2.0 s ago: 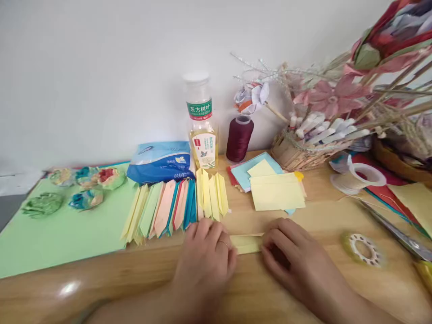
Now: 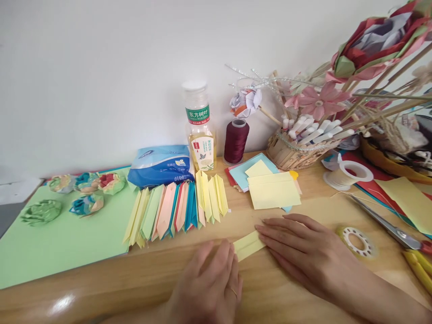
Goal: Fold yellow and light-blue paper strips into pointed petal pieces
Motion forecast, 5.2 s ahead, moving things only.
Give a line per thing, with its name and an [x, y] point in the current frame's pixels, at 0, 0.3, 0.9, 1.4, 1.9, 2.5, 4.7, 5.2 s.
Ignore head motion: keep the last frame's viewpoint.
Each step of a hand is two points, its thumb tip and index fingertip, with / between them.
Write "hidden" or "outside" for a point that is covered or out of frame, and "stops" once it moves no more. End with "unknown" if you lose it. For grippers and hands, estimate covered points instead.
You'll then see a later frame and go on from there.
narrow folded yellow paper petal: [247, 246] [248, 248] [247, 245] [245, 245] [248, 242] [249, 243] [236, 237] [207, 196]
left hand: [242, 273]/[239, 259] [240, 262]/[237, 265] [235, 245]/[235, 259] [231, 240]/[227, 249] [243, 254]/[255, 245] [238, 253]/[243, 249] [204, 256]/[218, 253] [229, 240]/[221, 228]
right hand: [275, 248]/[257, 238] [281, 256]/[259, 248] [264, 232]/[263, 241] [258, 231]/[262, 239] [259, 232]/[265, 234] [269, 226]/[270, 229] [308, 233]/[305, 240] [288, 206]/[276, 196]

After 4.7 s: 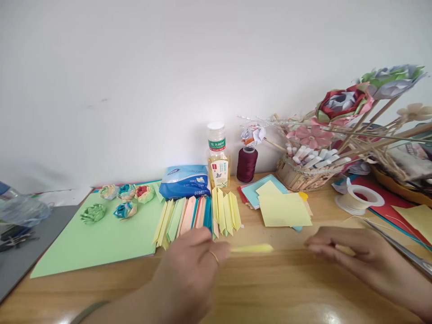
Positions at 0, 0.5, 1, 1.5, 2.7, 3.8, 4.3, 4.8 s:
narrow folded yellow paper petal: [247, 248] [221, 210] stops
yellow rectangular paper sheet: [285, 210] [282, 206] [273, 240] [264, 269] [262, 269] [260, 261] [257, 266] [259, 265]
left hand: [222, 248]/[232, 253] [241, 244]/[234, 235] [259, 268]/[268, 262] [251, 277]/[250, 289] [235, 271]/[241, 282] [253, 273]/[253, 269] [235, 301]/[244, 284] [233, 302]/[240, 283]
right hand: [309, 244]/[311, 255] [297, 225]/[286, 215] [288, 247]/[285, 253] [289, 276]/[288, 287] [282, 260]/[281, 251] [285, 303]/[260, 284] [306, 300]/[275, 273] outside/[258, 286]

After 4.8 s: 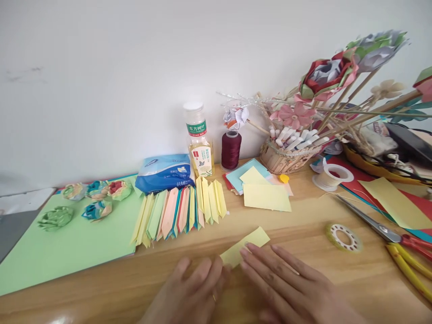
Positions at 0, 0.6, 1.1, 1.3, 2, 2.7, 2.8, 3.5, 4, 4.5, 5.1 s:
yellow rectangular paper sheet: [244, 248] [243, 252] [260, 232] [253, 236] [249, 233] [256, 232] [255, 232] [259, 234] [258, 248] [268, 264] [265, 269]
left hand: [220, 286]/[227, 267] [215, 288]/[225, 267] [237, 288]/[251, 267] [240, 274]/[259, 248] [239, 274]/[244, 263] [237, 265]/[242, 257] [237, 264]/[243, 256] [239, 261]/[244, 253] [236, 264]/[243, 253] [236, 258]/[244, 254] [236, 248]/[238, 249]
right hand: [263, 306]/[243, 269] [289, 267]/[266, 242] [268, 248]/[272, 258] [259, 261]/[257, 263] [263, 254]/[252, 252] [258, 247]/[260, 259] [258, 246]/[260, 258] [265, 264]/[249, 258] [260, 265]/[250, 263] [256, 234]/[253, 238] [258, 246]/[247, 244]

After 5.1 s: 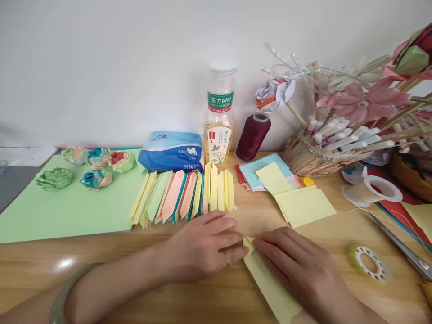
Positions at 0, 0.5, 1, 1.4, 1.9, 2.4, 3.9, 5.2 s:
yellow rectangular paper sheet: [273, 282] [271, 287] [271, 286] [271, 287] [273, 284] [271, 280] [261, 240] [263, 242]
left hand: [242, 250]/[243, 251] [238, 254]/[247, 247] [239, 254]/[247, 248] [241, 253]/[249, 246] [240, 253]/[247, 248] [237, 249]/[246, 245] [244, 283]/[255, 264] [241, 270]/[250, 253]
right hand: [268, 254]/[254, 247] [274, 263]/[253, 250] [276, 263]/[253, 249] [271, 260]/[251, 248] [280, 258]/[258, 246] [288, 274]/[289, 289] [267, 256]/[267, 268] [270, 282]/[249, 269]

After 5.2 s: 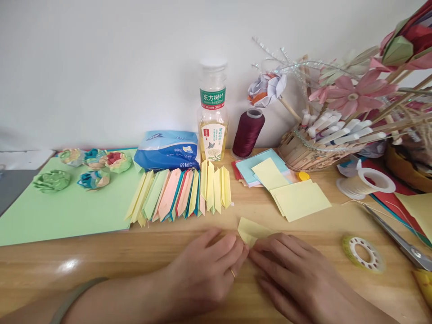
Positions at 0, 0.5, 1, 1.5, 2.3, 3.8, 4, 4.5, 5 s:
yellow rectangular paper sheet: [259, 236] [269, 280] [270, 283] [270, 284] [270, 288] [251, 247] [253, 248] [254, 244] [253, 242]
left hand: [239, 264]/[248, 247] [240, 267]/[251, 255] [243, 267]/[250, 256] [246, 265]/[249, 259] [245, 265]/[252, 261] [234, 250]/[229, 257] [233, 256]/[232, 260] [237, 245]/[235, 252] [239, 245]/[236, 254]
right hand: [266, 274]/[246, 262] [271, 244]/[266, 236] [269, 244]/[264, 244] [279, 262]/[260, 254] [287, 269]/[259, 256] [283, 253]/[272, 249] [282, 254]/[270, 252] [279, 254]/[276, 262] [277, 251]/[275, 262]

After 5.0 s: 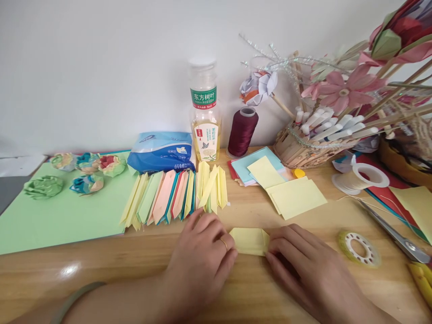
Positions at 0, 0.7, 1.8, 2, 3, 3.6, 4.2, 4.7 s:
yellow rectangular paper sheet: [249, 241] [248, 242] [250, 243] [250, 244] [249, 248] [256, 238] [256, 251] [251, 242]
left hand: [235, 245]/[233, 254] [232, 241]/[230, 251] [245, 258]/[245, 256] [234, 264]/[237, 260] [228, 259]/[217, 260] [241, 269]/[248, 257] [244, 280]/[256, 271] [233, 253]/[236, 250]
right hand: [272, 250]/[271, 260] [270, 242]/[270, 252] [280, 264]/[261, 260] [286, 263]/[263, 263] [311, 248]/[297, 260] [276, 277]/[257, 277] [282, 260]/[261, 247] [276, 255]/[263, 251]

